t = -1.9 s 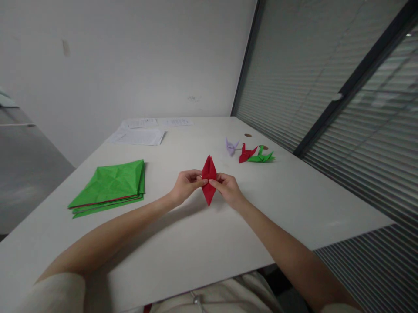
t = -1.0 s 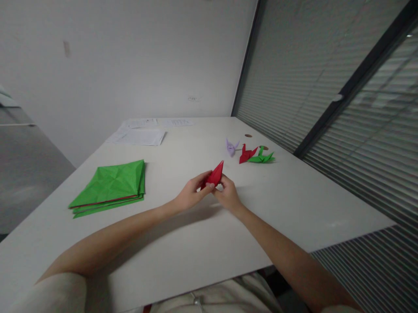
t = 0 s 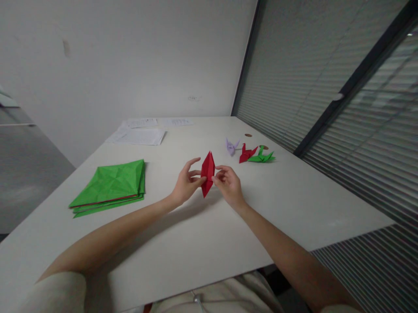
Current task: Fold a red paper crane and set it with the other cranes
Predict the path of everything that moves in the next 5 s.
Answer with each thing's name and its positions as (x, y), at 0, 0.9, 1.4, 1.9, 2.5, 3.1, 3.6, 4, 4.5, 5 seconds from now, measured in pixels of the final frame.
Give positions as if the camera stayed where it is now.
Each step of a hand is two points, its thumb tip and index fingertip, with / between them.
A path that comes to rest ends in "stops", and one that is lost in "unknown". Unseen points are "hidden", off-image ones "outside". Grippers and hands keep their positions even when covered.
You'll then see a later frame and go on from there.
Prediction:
left hand: (208, 178)/(200, 160) (209, 179)/(209, 173) (208, 178)/(208, 175) (206, 177)/(208, 177) (210, 179)/(205, 162) (209, 178)/(206, 170) (210, 180)/(208, 179) (210, 182)/(208, 181) (209, 178)/(205, 184) (209, 179)/(204, 183)
right hand: (212, 178)/(215, 169) (213, 179)/(214, 169) (212, 178)/(213, 174) (212, 181)/(210, 180) (210, 179)/(216, 172) (209, 180)/(211, 179) (210, 178)/(213, 178) (209, 178)/(212, 182) stops

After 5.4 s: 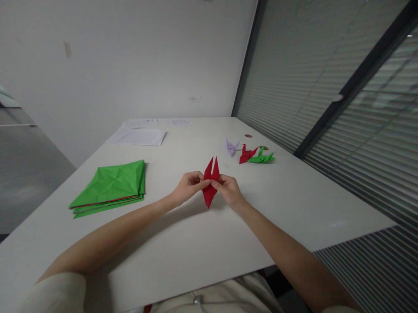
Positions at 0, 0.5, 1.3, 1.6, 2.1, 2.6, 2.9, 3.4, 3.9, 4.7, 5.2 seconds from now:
red origami paper crane: (211, 183) (211, 182) (211, 183) (211, 183) (214, 178) (217, 178) (218, 177) (226, 170) (213, 181) (212, 180) (205, 186)
left hand: (211, 181)/(205, 185) (212, 181)/(207, 184) (211, 181)/(204, 185) (213, 182)/(207, 185) (215, 188)/(208, 192) (217, 193)/(209, 199) (218, 197)/(211, 203) (219, 200)/(210, 206) (215, 187)/(216, 196) (211, 180)/(208, 186) (207, 176)/(205, 178)
right hand: (211, 180)/(211, 185) (211, 180)/(210, 185) (212, 180)/(210, 185) (213, 181)/(213, 188) (215, 175)/(215, 184) (214, 175)/(214, 181) (216, 175)/(215, 179) (223, 168)/(223, 172) unknown

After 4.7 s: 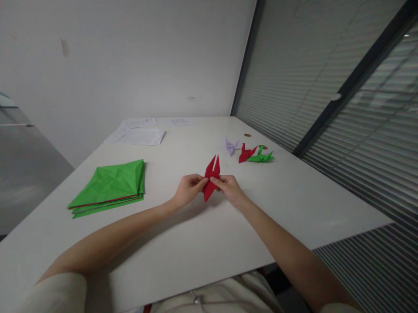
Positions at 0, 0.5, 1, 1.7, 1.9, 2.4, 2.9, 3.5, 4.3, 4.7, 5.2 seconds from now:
red origami paper crane: (212, 179) (204, 186) (204, 195) (204, 199) (204, 199) (204, 199) (202, 200) (200, 199) (200, 198) stops
left hand: (211, 179)/(208, 185) (207, 175)/(204, 177) (212, 182)/(211, 185) (212, 187)/(210, 188) (212, 187)/(210, 189) (212, 188)/(210, 189) (213, 187)/(209, 189) (213, 188)/(208, 190) (213, 182)/(212, 184) (210, 179)/(210, 181) (209, 178)/(207, 181)
right hand: (210, 178)/(211, 186) (204, 188)/(211, 194) (214, 179)/(210, 177) (216, 180)/(213, 180) (216, 181)/(212, 180) (216, 181)/(212, 181) (215, 182)/(215, 177) (215, 184)/(217, 181) (215, 180)/(214, 182) (213, 180)/(211, 180) (211, 180)/(212, 181)

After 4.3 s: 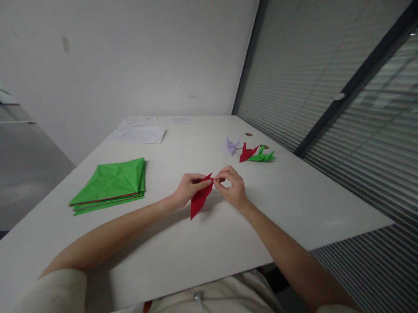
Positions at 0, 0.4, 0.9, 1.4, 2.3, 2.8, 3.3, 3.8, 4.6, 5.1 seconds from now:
red origami paper crane: (201, 197) (199, 195) (199, 194) (200, 194) (198, 198) (198, 199) (198, 200) (200, 194) (202, 197) (211, 176)
left hand: (214, 182)/(213, 183) (211, 178)/(211, 180) (210, 177)/(208, 180) (211, 177)/(210, 179) (211, 178)/(208, 184) (212, 181)/(207, 186) (212, 182)/(207, 187) (209, 173)/(208, 177) (207, 172)/(207, 176) (210, 177)/(205, 174)
right hand: (215, 180)/(214, 181) (213, 179)/(211, 179) (212, 179)/(212, 180) (210, 179)/(211, 180) (211, 180)/(214, 183) (211, 183)/(214, 184) (212, 184)/(214, 185) (207, 185)/(208, 185) (207, 186)/(210, 187) (220, 172)/(222, 176)

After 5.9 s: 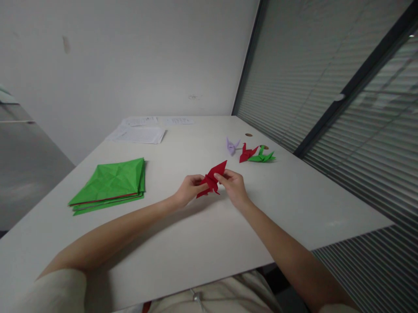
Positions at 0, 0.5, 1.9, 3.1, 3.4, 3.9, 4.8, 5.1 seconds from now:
left hand: (214, 184)/(210, 184) (216, 185)/(215, 193) (213, 183)/(211, 193) stops
right hand: (214, 174)/(215, 177) (216, 172)/(216, 178) (220, 169)/(221, 174) (222, 167)/(223, 172) (222, 168)/(223, 171) (222, 168)/(224, 171) (221, 170)/(220, 172) (220, 170)/(221, 173)

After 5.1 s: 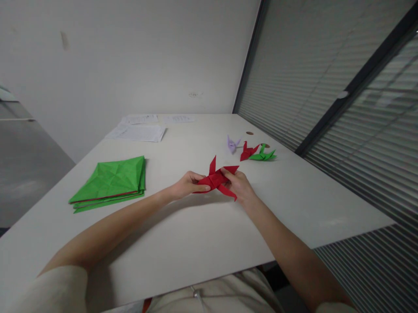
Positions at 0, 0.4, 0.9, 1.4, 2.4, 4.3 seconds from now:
red origami paper crane: (217, 180) (216, 180) (218, 178) (220, 169) (203, 167) hidden
left hand: (211, 189)/(210, 191) (211, 190)/(209, 192) (212, 194)/(209, 194) (203, 170)/(205, 170) (198, 163)/(195, 166) (204, 171)/(202, 175)
right hand: (221, 168)/(221, 171) (221, 168)/(221, 170) (221, 167)/(221, 172) (228, 162)/(230, 165) (219, 168)/(219, 173) unknown

